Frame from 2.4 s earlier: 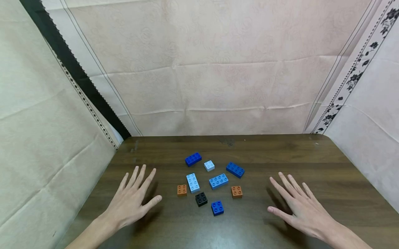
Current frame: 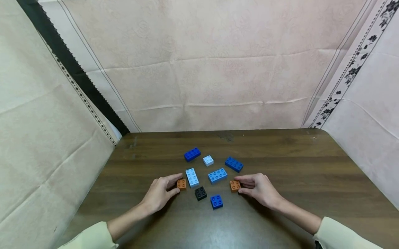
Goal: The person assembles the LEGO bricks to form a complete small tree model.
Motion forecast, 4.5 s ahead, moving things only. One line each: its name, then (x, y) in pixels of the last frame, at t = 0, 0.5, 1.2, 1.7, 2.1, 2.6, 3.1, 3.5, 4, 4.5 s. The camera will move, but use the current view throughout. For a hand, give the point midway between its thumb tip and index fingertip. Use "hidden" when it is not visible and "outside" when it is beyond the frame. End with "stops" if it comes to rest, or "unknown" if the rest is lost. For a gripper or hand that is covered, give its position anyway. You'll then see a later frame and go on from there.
orange square brick: (181, 185) (180, 181) (200, 171) (216, 178) (221, 181) stops
orange square brick: (235, 185) (231, 186) (223, 185) (223, 186) (222, 188) stops
left hand: (180, 182) (178, 180) (198, 172) (215, 177) (220, 181) stops
right hand: (235, 184) (232, 185) (223, 184) (222, 183) stops

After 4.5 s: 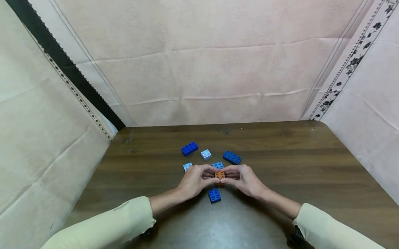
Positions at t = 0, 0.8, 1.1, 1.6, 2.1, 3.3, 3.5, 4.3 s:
black square brick: (199, 189) (199, 189) (199, 189) (198, 187) (199, 187) (207, 176) (211, 174) (218, 174)
left hand: (219, 176) (205, 175) (201, 180) (197, 185) (197, 186) (206, 175) (210, 174) (217, 173)

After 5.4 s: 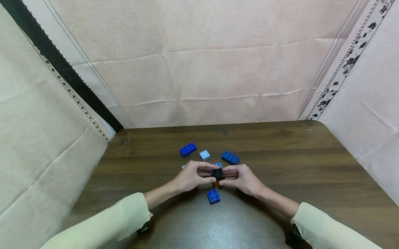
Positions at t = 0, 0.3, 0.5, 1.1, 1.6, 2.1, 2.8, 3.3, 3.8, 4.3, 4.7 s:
left hand: (216, 174) (216, 175) (216, 175) (216, 175) (216, 175) (215, 175) (215, 175) (214, 173) (193, 167) (190, 174) (189, 178)

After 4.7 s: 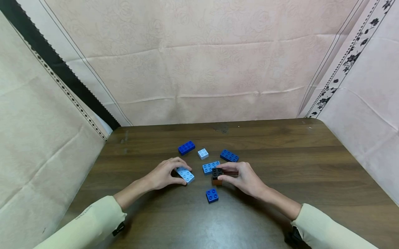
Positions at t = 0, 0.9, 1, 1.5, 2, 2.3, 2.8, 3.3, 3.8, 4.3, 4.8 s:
pale blue long brick: (185, 174) (193, 169) (196, 169) (204, 169) (207, 170) stops
left hand: (188, 177) (196, 170) (198, 170) (207, 170) (210, 170) (211, 171) stops

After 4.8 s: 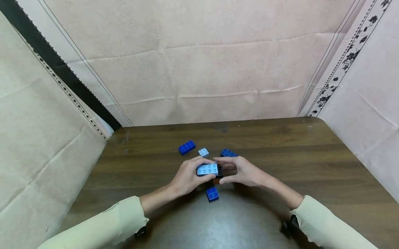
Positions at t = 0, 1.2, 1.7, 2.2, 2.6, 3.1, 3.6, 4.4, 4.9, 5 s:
dark blue long brick: (229, 154) (230, 155) (230, 157) (231, 162) (231, 165) (228, 168) stops
right hand: (216, 169) (227, 154) (227, 156) (227, 162) (227, 166) (224, 169) (217, 169) stops

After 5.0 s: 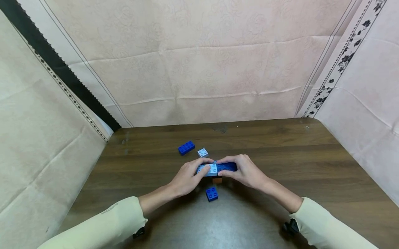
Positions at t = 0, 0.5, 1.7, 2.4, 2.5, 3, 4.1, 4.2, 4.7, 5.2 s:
royal blue long brick: (186, 147) (186, 147) (186, 148) (195, 153) (197, 154) (210, 162) (212, 165) stops
left hand: (210, 164) (199, 147) (184, 149) (192, 155) (194, 156) (205, 163) (208, 167) (209, 167) (209, 167) (205, 163)

